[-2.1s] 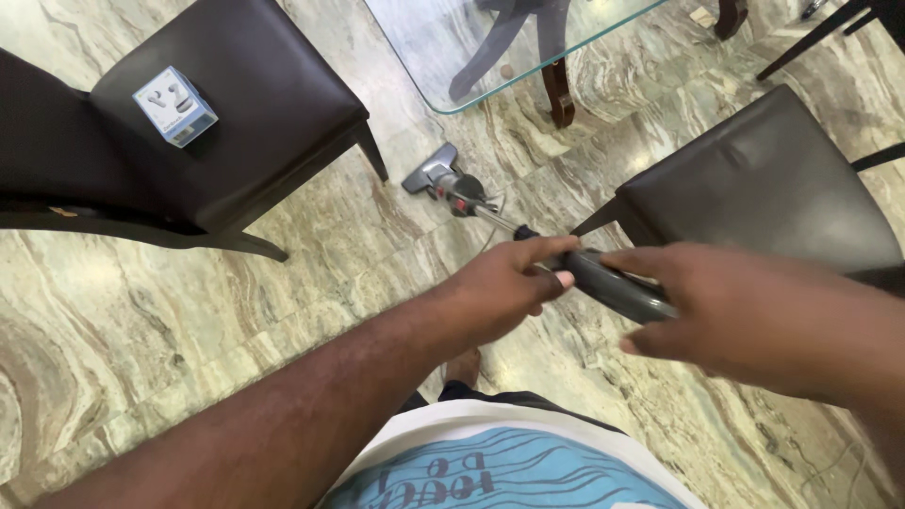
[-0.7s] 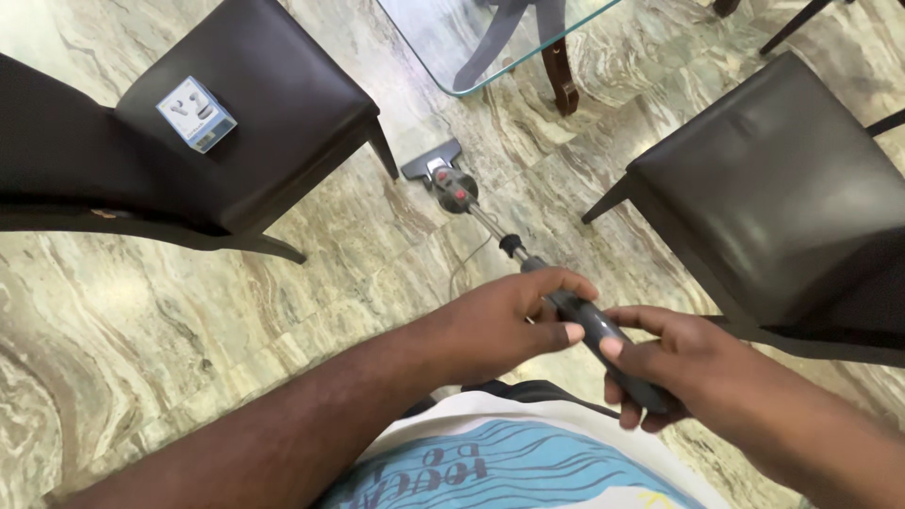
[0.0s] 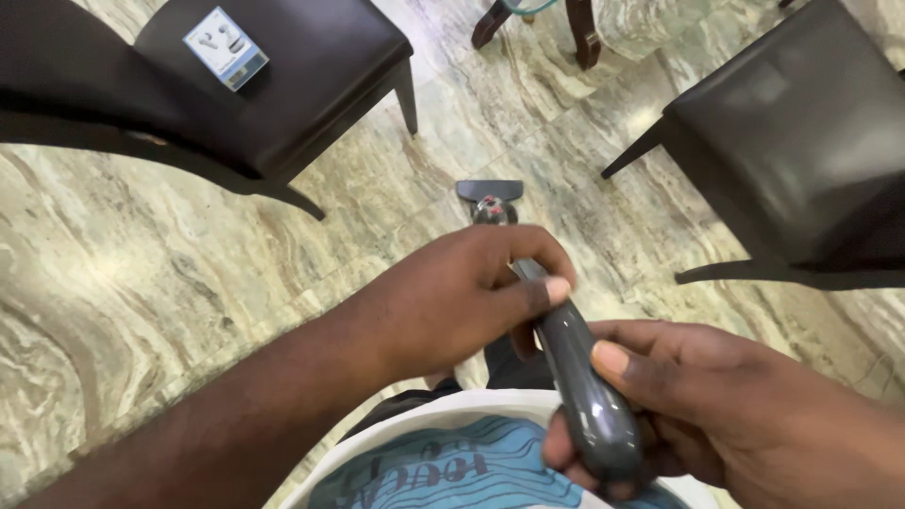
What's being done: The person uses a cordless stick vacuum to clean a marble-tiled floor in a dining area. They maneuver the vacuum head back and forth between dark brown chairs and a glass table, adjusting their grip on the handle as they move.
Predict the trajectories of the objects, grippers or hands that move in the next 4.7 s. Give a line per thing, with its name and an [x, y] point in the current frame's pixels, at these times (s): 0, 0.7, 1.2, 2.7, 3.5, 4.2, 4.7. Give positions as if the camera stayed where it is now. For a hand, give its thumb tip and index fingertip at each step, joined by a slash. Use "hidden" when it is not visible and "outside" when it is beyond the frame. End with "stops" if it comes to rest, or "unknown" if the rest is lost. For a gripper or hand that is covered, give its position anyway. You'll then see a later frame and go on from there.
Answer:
gray stick vacuum cleaner: [516, 262] [451, 210] [473, 153] [330, 296] [481, 222] [427, 255] [370, 283]
left hand: [561, 292]/[563, 295] [461, 285]/[455, 238] [448, 239]/[445, 221] [136, 422]/[226, 325] [380, 303]/[424, 239] [289, 375]/[338, 306] [157, 426]/[250, 354]
right hand: [601, 332]/[557, 364] [453, 331]/[435, 323] [480, 329]/[473, 312] [376, 399]/[377, 392] [444, 356]/[438, 342] [430, 357]/[429, 343] [426, 363]/[423, 353]

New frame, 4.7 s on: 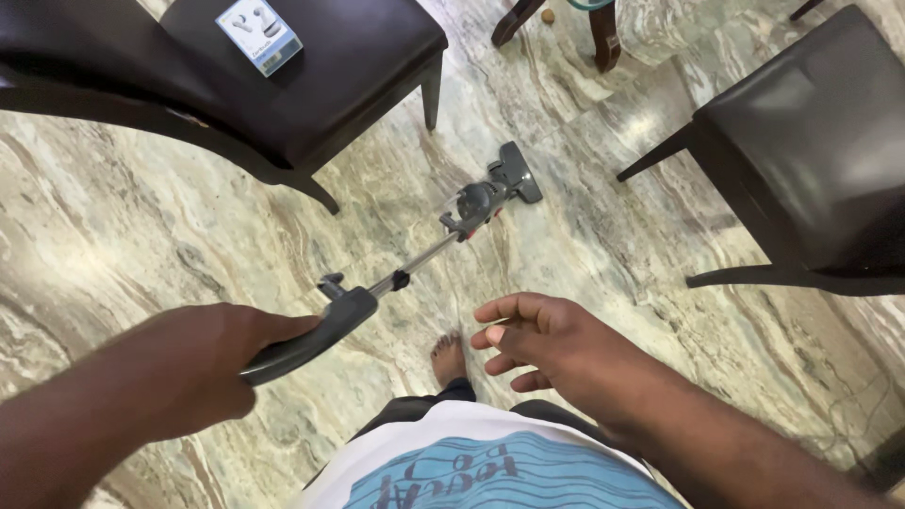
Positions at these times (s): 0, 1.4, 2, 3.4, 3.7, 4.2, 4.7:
gray stick vacuum cleaner: [424, 259] [533, 257] [436, 297] [526, 310] [478, 347] [502, 327] [573, 308]
left hand: [223, 394]/[304, 328] [418, 386]/[443, 336] [257, 469]/[326, 400] [423, 436]/[451, 412] outside/[373, 469] [360, 454]/[387, 423] [479, 410]/[495, 394]
right hand: [491, 334]/[479, 328] [470, 313]/[470, 293] [365, 382]/[369, 332] [463, 410]/[448, 372] [435, 446]/[398, 393] [465, 388]/[436, 334] [540, 363]/[527, 330]

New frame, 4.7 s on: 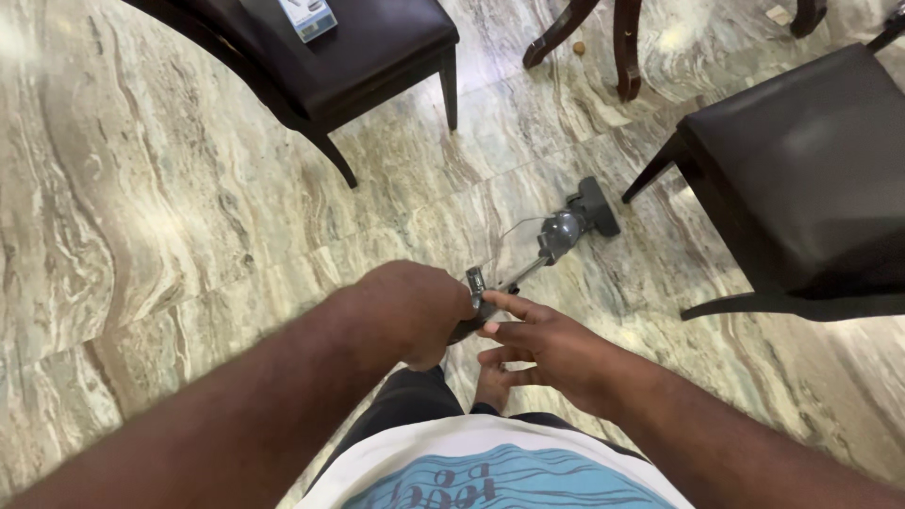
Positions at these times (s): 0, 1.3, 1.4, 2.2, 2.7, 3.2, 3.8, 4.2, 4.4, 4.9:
gray stick vacuum cleaner: [526, 273] [426, 286] [445, 283] [567, 284] [612, 270] [581, 263] [545, 241] [598, 251] [625, 251] [626, 279]
left hand: [418, 347]/[439, 341] [284, 327]/[312, 318] [316, 315]/[332, 309] [452, 346]/[476, 333] [527, 344]/[529, 317] [498, 324]/[480, 320] [455, 289]/[444, 285] [507, 301]/[509, 282] [540, 299]/[535, 286] [521, 328]/[517, 319]
right hand: [486, 317]/[487, 298] [411, 360]/[413, 302] [423, 353]/[434, 303] [504, 337]/[520, 315] [557, 315]/[564, 297] [519, 303]/[513, 288] [491, 275]/[488, 272] [555, 280]/[549, 275] [586, 283]/[572, 277] [568, 315]/[557, 308]

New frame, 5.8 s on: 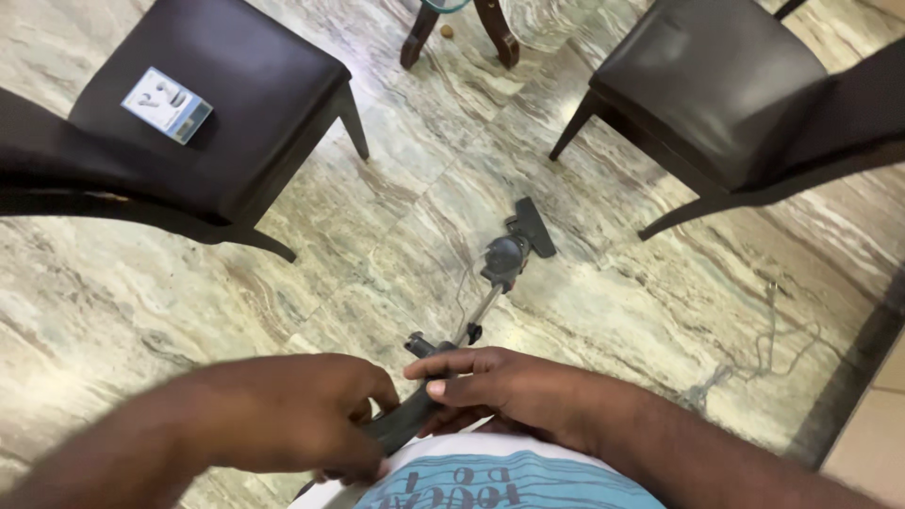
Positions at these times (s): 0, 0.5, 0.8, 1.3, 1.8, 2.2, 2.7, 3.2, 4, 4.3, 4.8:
gray stick vacuum cleaner: [484, 307] [503, 303] [502, 311] [532, 350] [575, 262] [612, 227] [664, 260] [645, 267] [580, 234] [621, 246] [569, 242]
left hand: [382, 472]/[380, 447] [455, 437]/[429, 427] [441, 465]/[393, 504] outside [599, 377]/[590, 404] [653, 344]/[653, 360] [858, 403]/[818, 405] [820, 384]/[775, 369] [755, 326]/[677, 289] [760, 321]/[689, 278] [664, 299]/[637, 241]
right hand: [434, 386]/[409, 375] [462, 377]/[438, 372] [473, 380]/[433, 389] [527, 427]/[489, 434] [570, 304]/[542, 294] [615, 304]/[595, 264] [740, 296]/[699, 275] [866, 359]/[790, 287] [739, 312]/[721, 276] [851, 295]/[784, 244] [750, 266]/[711, 269]

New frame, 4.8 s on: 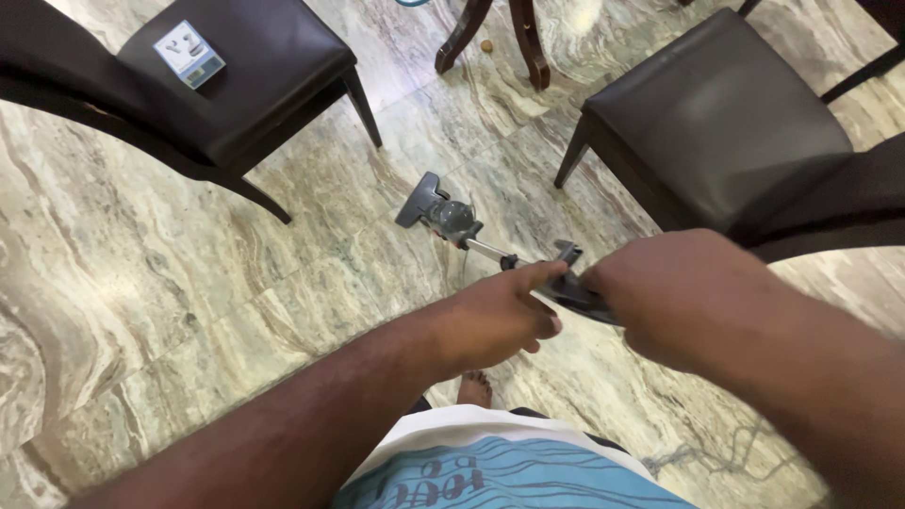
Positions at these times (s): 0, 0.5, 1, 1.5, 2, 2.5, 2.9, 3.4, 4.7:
gray stick vacuum cleaner: [491, 252] [463, 249] [489, 260] [433, 250] [377, 228] [327, 209] [313, 232] [301, 216] [279, 195]
left hand: [559, 328]/[565, 271] [533, 332]/[537, 283] [552, 319]/[575, 284] [489, 314]/[502, 277] [437, 295]/[446, 260] [394, 295]/[400, 238] [355, 324]/[396, 254] [354, 303]/[380, 227] [329, 270]/[350, 194]
right hand: [645, 316]/[617, 313] [578, 312]/[571, 315] [646, 318]/[628, 317] [530, 308]/[530, 311] [477, 288]/[470, 290] [422, 299]/[425, 269] [400, 341]/[432, 299] [363, 305]/[402, 294] [352, 268]/[390, 265]

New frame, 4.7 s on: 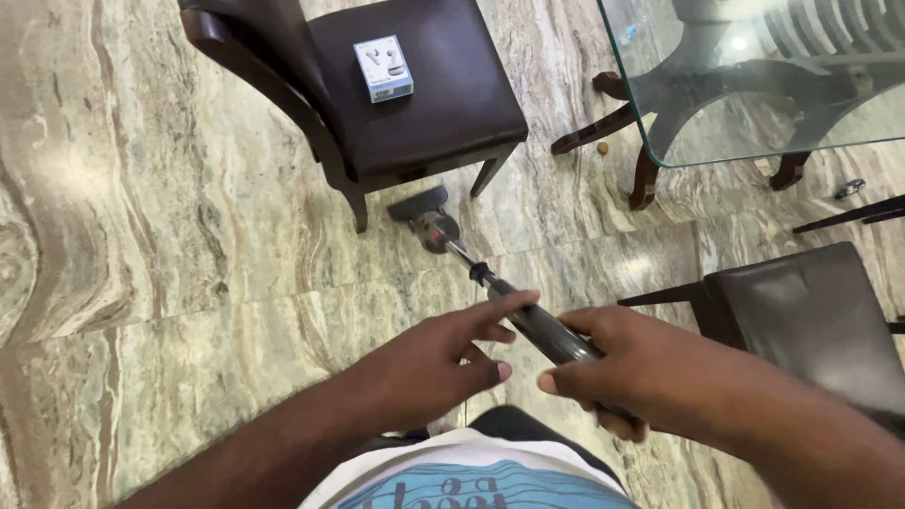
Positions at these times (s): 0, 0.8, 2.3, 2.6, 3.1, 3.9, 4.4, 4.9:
gray stick vacuum cleaner: [468, 260] [461, 244] [604, 380] [618, 382] [536, 348] [614, 389] [562, 392] [485, 383]
left hand: [508, 369]/[537, 287] [488, 358]/[495, 282] [662, 494]/[677, 421] [668, 494]/[668, 412] [600, 462]/[582, 378] outside/[700, 410] [644, 503]/[632, 399] [563, 467]/[573, 400]
right hand: [536, 380]/[556, 379] [506, 363]/[519, 361] outside/[755, 489] [785, 486]/[766, 462] [648, 422]/[633, 422] outside/[771, 452] outside/[745, 498] [651, 499]/[638, 478]

